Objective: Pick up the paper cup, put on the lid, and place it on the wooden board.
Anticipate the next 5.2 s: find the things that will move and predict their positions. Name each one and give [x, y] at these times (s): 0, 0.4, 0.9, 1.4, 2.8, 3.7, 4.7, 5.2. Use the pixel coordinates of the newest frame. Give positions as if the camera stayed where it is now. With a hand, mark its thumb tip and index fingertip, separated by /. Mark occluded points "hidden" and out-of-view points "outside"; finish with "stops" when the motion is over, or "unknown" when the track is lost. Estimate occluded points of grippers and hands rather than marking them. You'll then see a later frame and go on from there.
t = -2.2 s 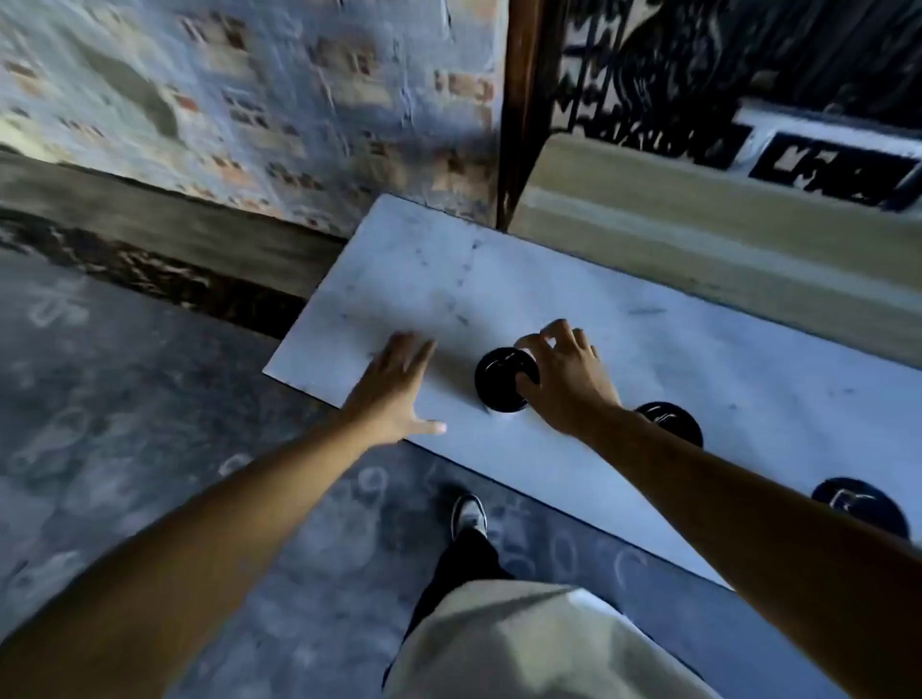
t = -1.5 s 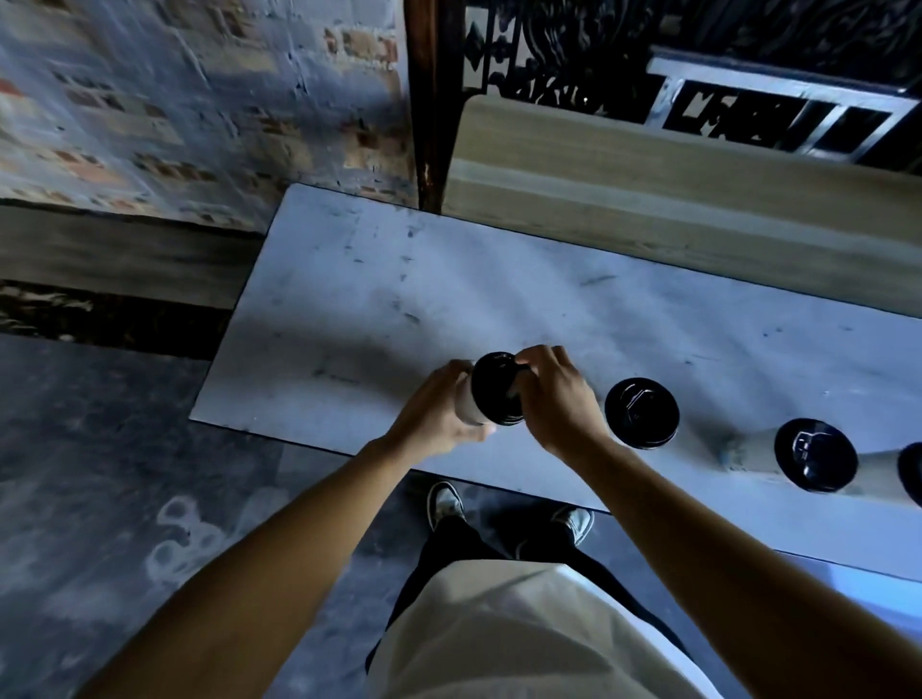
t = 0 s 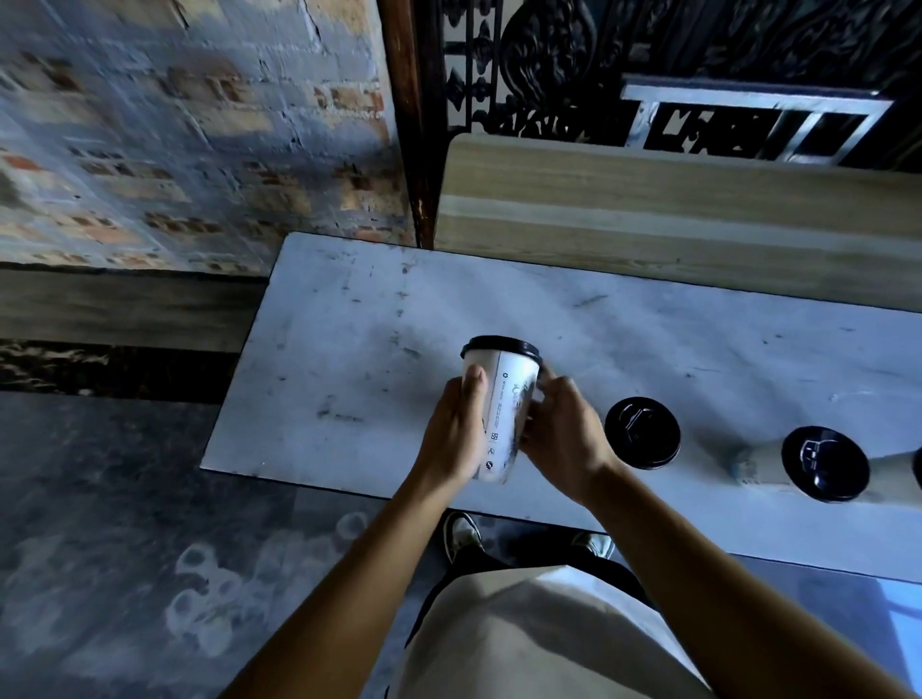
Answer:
white paper cup with black lid: [498, 405] [513, 418] [495, 396] [478, 390] [545, 347] [573, 331] [472, 172] [465, 176]
left hand: [478, 364]/[493, 394] [495, 381]/[480, 421] [467, 383]/[463, 367] [435, 387]/[445, 364] [503, 368]/[499, 342] [541, 355]/[530, 326] [455, 201]/[453, 174] [444, 228]/[438, 190]
right hand: [539, 388]/[508, 368] [537, 390]/[505, 401] [529, 386]/[500, 377] [511, 389]/[498, 369] [574, 376]/[568, 339] [597, 366]/[576, 328] [476, 200]/[483, 181] [481, 217]/[492, 183]

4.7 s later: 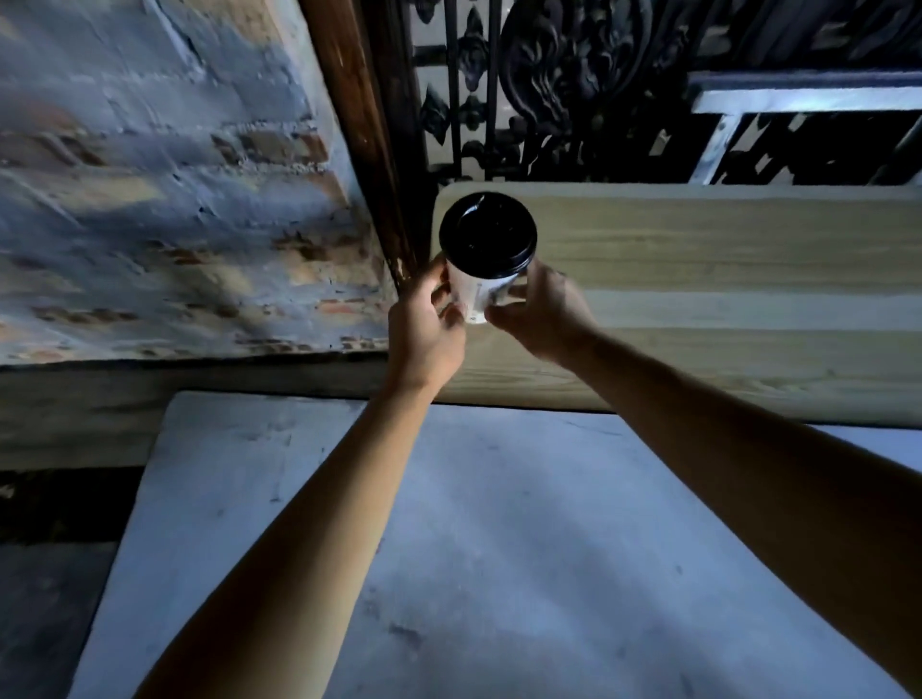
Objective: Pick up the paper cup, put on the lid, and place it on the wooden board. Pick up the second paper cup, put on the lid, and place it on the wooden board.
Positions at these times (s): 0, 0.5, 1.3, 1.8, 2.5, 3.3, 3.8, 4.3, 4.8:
left hand: [457, 311]/[449, 263] [442, 346]/[427, 283] outside outside unknown
right hand: [493, 306]/[501, 269] [501, 325]/[512, 264] outside outside unknown

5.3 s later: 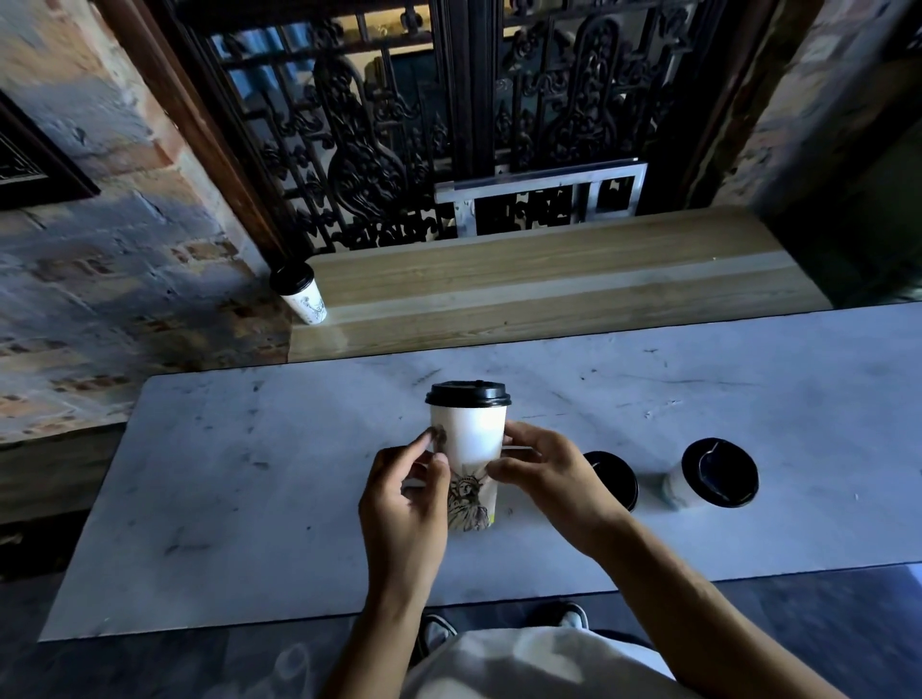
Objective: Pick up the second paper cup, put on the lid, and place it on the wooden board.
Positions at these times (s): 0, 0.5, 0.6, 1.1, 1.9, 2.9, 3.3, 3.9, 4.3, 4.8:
white paper cup with black lid: [468, 454] [471, 440] [476, 440] [481, 427] [503, 408] [443, 392] [399, 314] [411, 281] stops
left hand: [436, 455]/[431, 432] [440, 461]/[436, 442] [438, 460]/[439, 439] [467, 451]/[448, 424] [501, 436]/[472, 411] [430, 423]/[414, 398] [393, 343]/[385, 325] [403, 326]/[400, 301] [400, 333]/[391, 312] [496, 476]/[511, 446]
right hand: [492, 470]/[473, 435] [489, 456]/[488, 412] [484, 456]/[477, 422] [507, 449]/[498, 405] [540, 426]/[522, 389] [467, 424]/[464, 385] [416, 340]/[416, 315] [423, 312]/[429, 285] [444, 325]/[456, 291] [591, 422]/[592, 401]

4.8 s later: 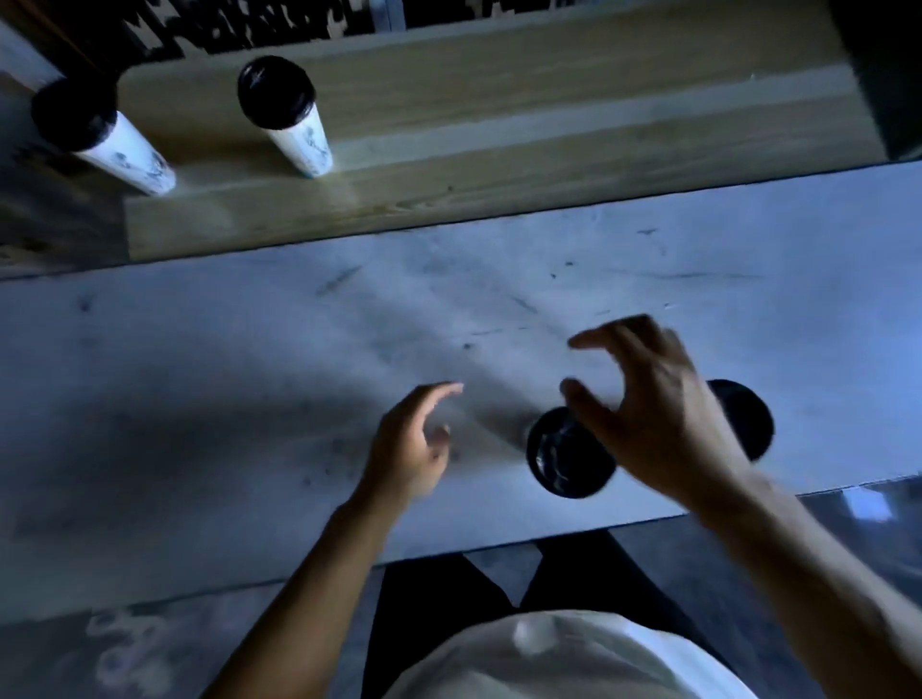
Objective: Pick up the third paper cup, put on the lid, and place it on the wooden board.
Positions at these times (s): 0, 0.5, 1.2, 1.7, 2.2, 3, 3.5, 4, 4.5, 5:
white paper cup with black lid: [566, 450] [579, 461] [584, 505] [609, 513] [617, 496] [590, 500] [645, 462] [657, 416] [641, 424] [603, 422]
left hand: [435, 432]/[454, 389] [587, 505]/[554, 454] [553, 553]/[546, 467] [597, 561]/[577, 474] [656, 571]/[604, 446] [583, 481]/[588, 496] [614, 480]/[620, 440] [687, 477]/[630, 402] [633, 490]/[620, 440] [594, 496]/[561, 441]
right hand: [567, 386]/[570, 346] [605, 519]/[611, 436] [601, 561]/[580, 455] [641, 536]/[594, 440] [726, 416]/[611, 403] [640, 460]/[591, 421] [683, 432]/[633, 412] [731, 404]/[668, 377] [678, 441]/[636, 374] [663, 449]/[651, 361]

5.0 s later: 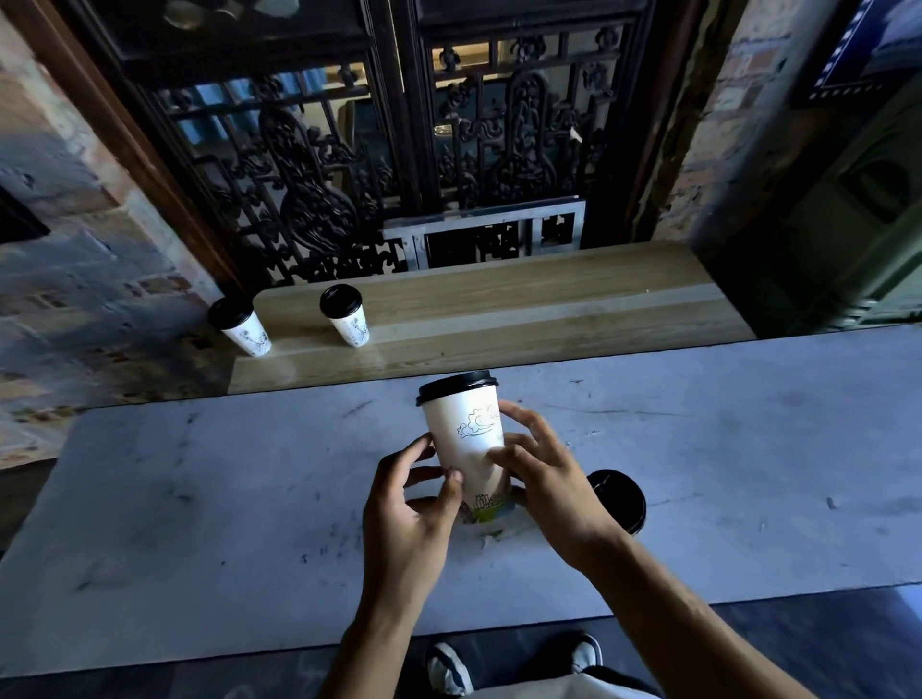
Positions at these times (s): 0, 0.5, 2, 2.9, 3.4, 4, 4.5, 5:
white paper cup with black lid: [470, 445] [446, 439] [445, 413] [524, 387] [509, 342] [465, 286] [457, 295] [459, 299]
left hand: [454, 475]/[434, 439] [416, 469]/[416, 431] [437, 443]/[435, 417] [502, 430]/[485, 400] [493, 388]/[481, 364] [461, 326]/[454, 301] [452, 340]/[445, 306] [454, 347]/[440, 320]
right hand: [495, 455]/[491, 411] [454, 457]/[458, 414] [482, 438]/[475, 400] [541, 424]/[527, 396] [521, 382]/[515, 347] [477, 319]/[479, 297] [476, 328]/[473, 305] [471, 329]/[480, 306]

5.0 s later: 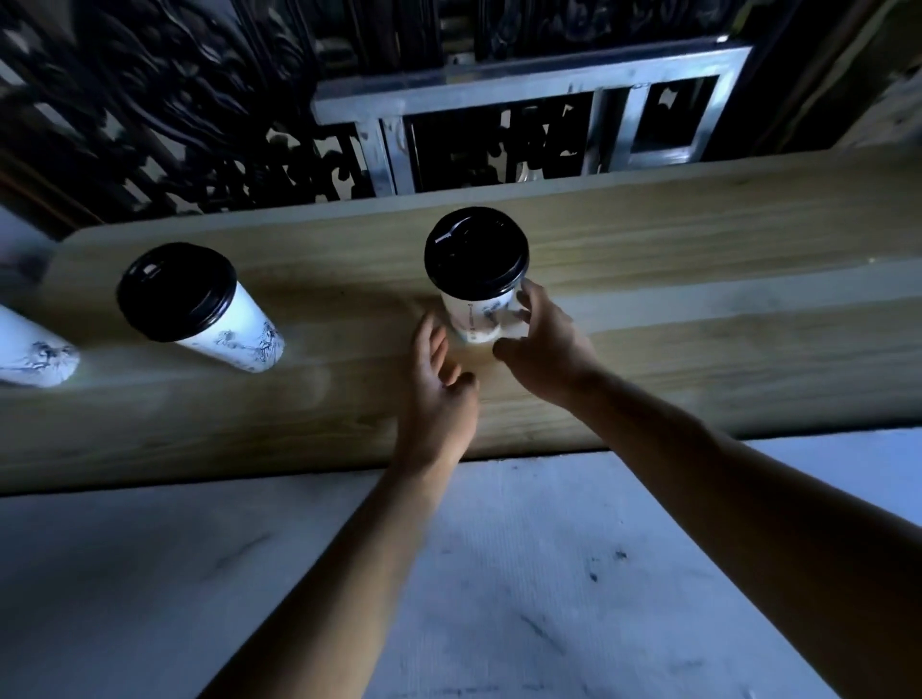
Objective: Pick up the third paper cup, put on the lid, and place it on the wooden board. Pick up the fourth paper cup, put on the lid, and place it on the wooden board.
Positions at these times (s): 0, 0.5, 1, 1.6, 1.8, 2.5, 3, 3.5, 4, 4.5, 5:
left hand: [463, 385]/[432, 320] outside/[530, 588] outside outside outside unknown
right hand: [501, 347]/[519, 286] [765, 617]/[736, 491] outside outside outside unknown

